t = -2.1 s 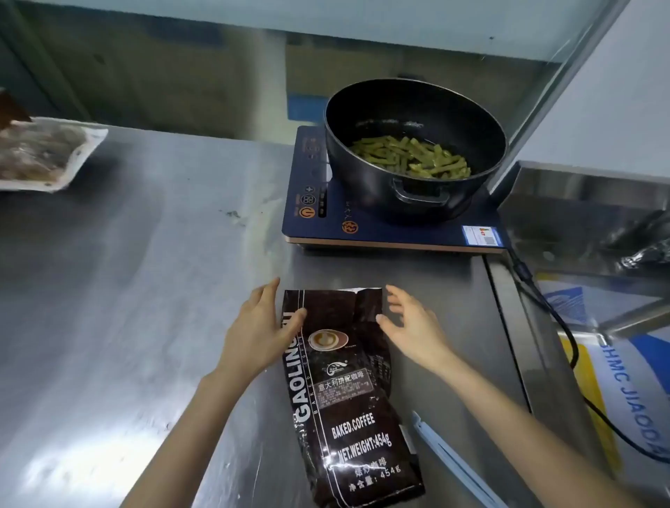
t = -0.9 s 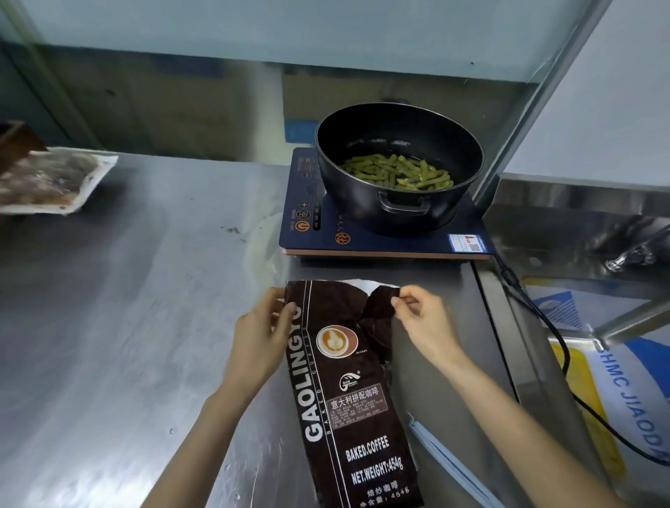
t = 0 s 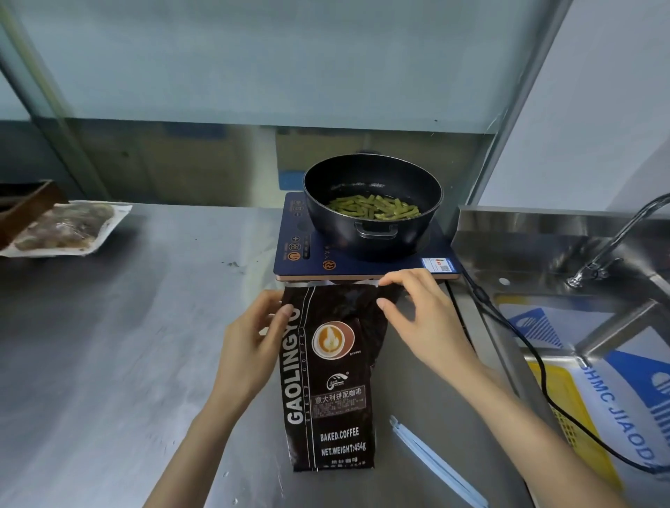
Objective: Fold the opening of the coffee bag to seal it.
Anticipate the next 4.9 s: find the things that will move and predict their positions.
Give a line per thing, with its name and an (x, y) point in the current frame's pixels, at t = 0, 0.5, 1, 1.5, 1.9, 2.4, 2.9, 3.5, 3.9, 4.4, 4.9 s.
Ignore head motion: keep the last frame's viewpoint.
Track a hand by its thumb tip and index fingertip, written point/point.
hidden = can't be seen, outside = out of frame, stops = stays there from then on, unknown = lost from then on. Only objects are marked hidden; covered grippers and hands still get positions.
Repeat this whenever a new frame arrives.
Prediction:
left hand: (289, 305)/(300, 306) (289, 307)/(299, 311) (291, 308)/(303, 316) (293, 311)/(305, 315) (298, 311)/(308, 313) (298, 313)/(308, 314) (297, 365)/(307, 358) (299, 364)/(310, 357) (302, 358)/(310, 354) (297, 353)/(311, 354) (298, 352)/(298, 345)
right hand: (378, 298)/(377, 283) (375, 298)/(372, 294) (381, 289)/(377, 287) (384, 297)/(389, 262) (372, 351)/(376, 330) (368, 352)/(366, 347) (371, 351)/(370, 347) (366, 377)/(366, 375) (368, 372)/(370, 371) (374, 359)/(376, 359) (378, 361)/(379, 360)

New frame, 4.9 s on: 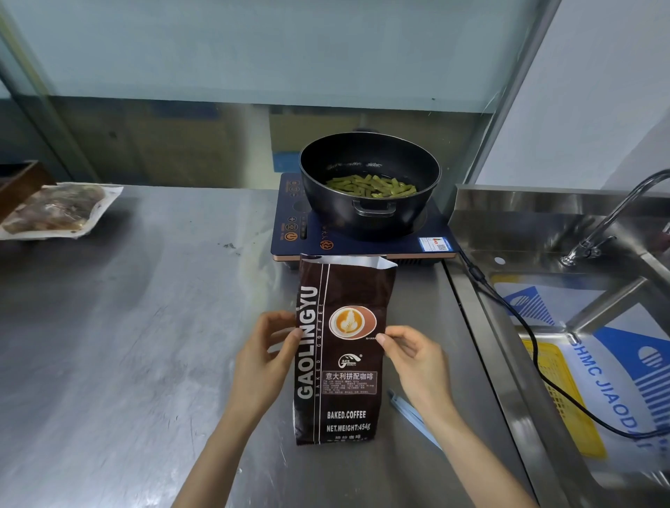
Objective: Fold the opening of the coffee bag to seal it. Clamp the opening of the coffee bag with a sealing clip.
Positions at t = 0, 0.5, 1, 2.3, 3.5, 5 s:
dark brown coffee bag: (339, 352) (340, 359) (340, 365) (341, 378) (344, 374) (349, 375)
light blue sealing clip: (421, 426) (421, 426) (421, 426) (421, 426) (421, 426) (444, 375)
left hand: (298, 326)/(299, 320) (299, 326)/(304, 321) (298, 325)/(303, 330) (301, 317)/(311, 313) (310, 335)/(311, 329) (322, 329)/(314, 306)
right hand: (377, 334)/(379, 333) (375, 336)/(391, 330) (381, 315)/(379, 306) (393, 322)/(379, 314) (380, 342)/(379, 324) (429, 370)/(427, 356)

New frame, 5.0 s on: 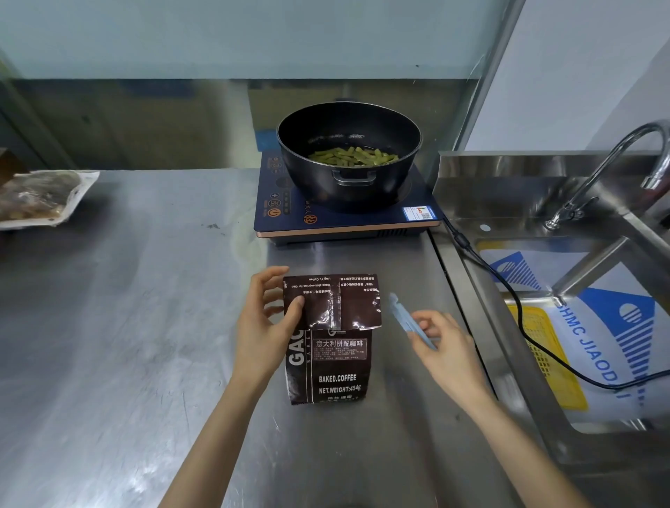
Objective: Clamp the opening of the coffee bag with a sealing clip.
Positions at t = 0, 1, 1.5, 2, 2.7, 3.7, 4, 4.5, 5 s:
light blue sealing clip: (414, 326) (343, 291) (339, 291) (339, 290) (343, 282) (352, 297) (359, 295) (408, 266) (363, 287)
left hand: (302, 296)/(291, 273) (295, 281)/(305, 294) (292, 284)/(307, 285) (290, 283)/(306, 278) (289, 277)/(305, 271) (287, 276)/(303, 273) (294, 281)/(304, 266) (293, 299)/(294, 266) (292, 305)/(291, 269)
right hand: (412, 332)/(409, 319) (342, 299)/(326, 283) (341, 293)/(334, 279) (344, 293)/(334, 279) (348, 290)/(342, 271) (390, 313)/(388, 303) (400, 306)/(393, 299) (445, 283)/(439, 278) (400, 290)/(394, 282)

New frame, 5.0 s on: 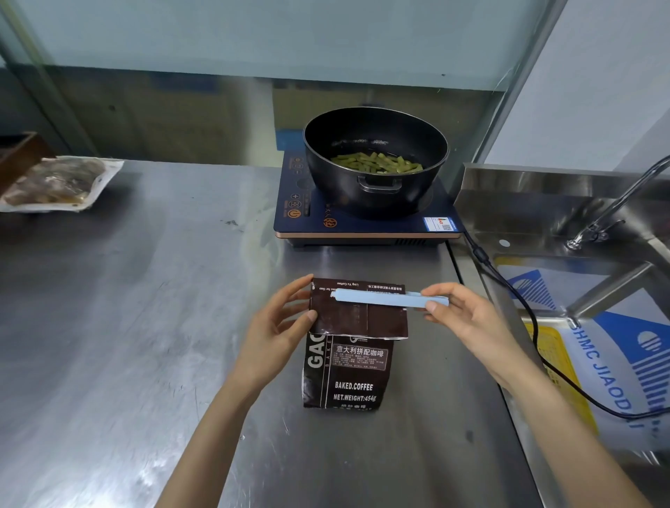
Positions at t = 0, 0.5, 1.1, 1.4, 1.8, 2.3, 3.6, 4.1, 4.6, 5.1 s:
light blue sealing clip: (389, 299) (356, 296) (352, 292) (350, 292) stops
left hand: (314, 311)/(316, 275) (314, 310)/(315, 274) (312, 299)/(279, 259) (310, 294)/(299, 274) (305, 290)/(303, 281) (304, 292)/(304, 280) (303, 292)/(302, 288) (307, 295)/(304, 285) (307, 299)/(304, 279) (307, 309)/(298, 277)
right hand: (424, 303)/(419, 295) (391, 298)/(389, 284) (389, 296)/(385, 282) (388, 298)/(386, 284) (386, 296)/(382, 282) (353, 276)/(353, 246) (316, 288)/(319, 271) (351, 274)/(348, 252) (398, 329)/(401, 313) (375, 347)/(376, 341)

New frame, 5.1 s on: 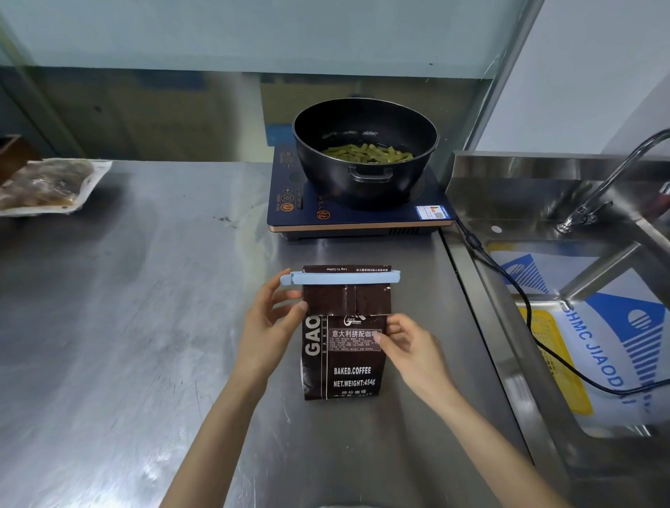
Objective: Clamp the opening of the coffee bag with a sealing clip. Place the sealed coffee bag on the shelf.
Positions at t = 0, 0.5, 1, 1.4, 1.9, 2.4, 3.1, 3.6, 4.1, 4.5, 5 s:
dark brown coffee bag: (345, 333) (345, 332) (345, 332) (358, 342) (464, 393) outside outside hidden hidden hidden hidden
light blue sealing clip: (341, 278) (340, 277) (343, 277) (362, 285) (481, 318) outside outside hidden hidden hidden hidden
left hand: (303, 299)/(293, 268) (312, 339)/(313, 324) (312, 343)/(312, 334) (321, 346)/(327, 330) (415, 379)/(423, 357) outside outside outside unknown
right hand: (372, 334)/(373, 328) (371, 332)/(371, 327) (373, 345)/(374, 332) (391, 363)/(393, 351) (499, 425)/(502, 403) outside unknown

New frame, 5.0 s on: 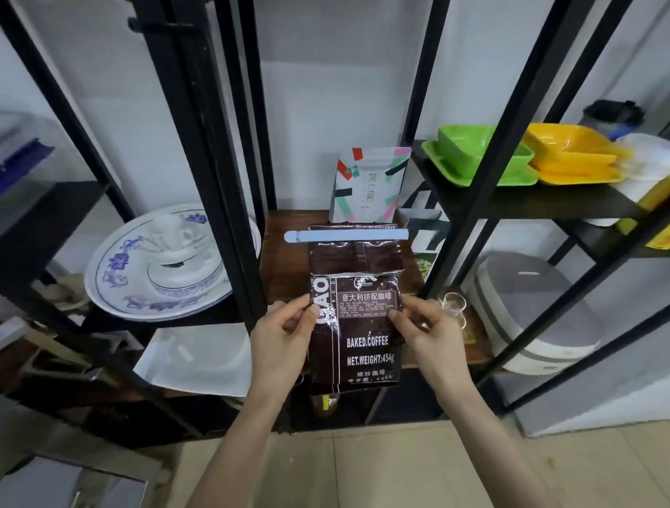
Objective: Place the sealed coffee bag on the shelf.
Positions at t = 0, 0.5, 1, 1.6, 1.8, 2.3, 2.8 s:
dark brown coffee bag: (355, 306) (368, 261) (369, 219) (372, 195) stops
light blue sealing clip: (347, 235) (362, 199) (366, 168) (370, 156) stops
left hand: (316, 300)/(314, 284) (331, 257)/(327, 245) (338, 217)/(335, 205) (346, 199)/(342, 191) (348, 197)/(345, 188) stops
right hand: (390, 308)/(388, 293) (399, 265)/(396, 252) (400, 225)/(399, 213) (398, 203)/(399, 194) (397, 203)/(398, 194) (397, 204)/(398, 199) (397, 208)/(399, 199)

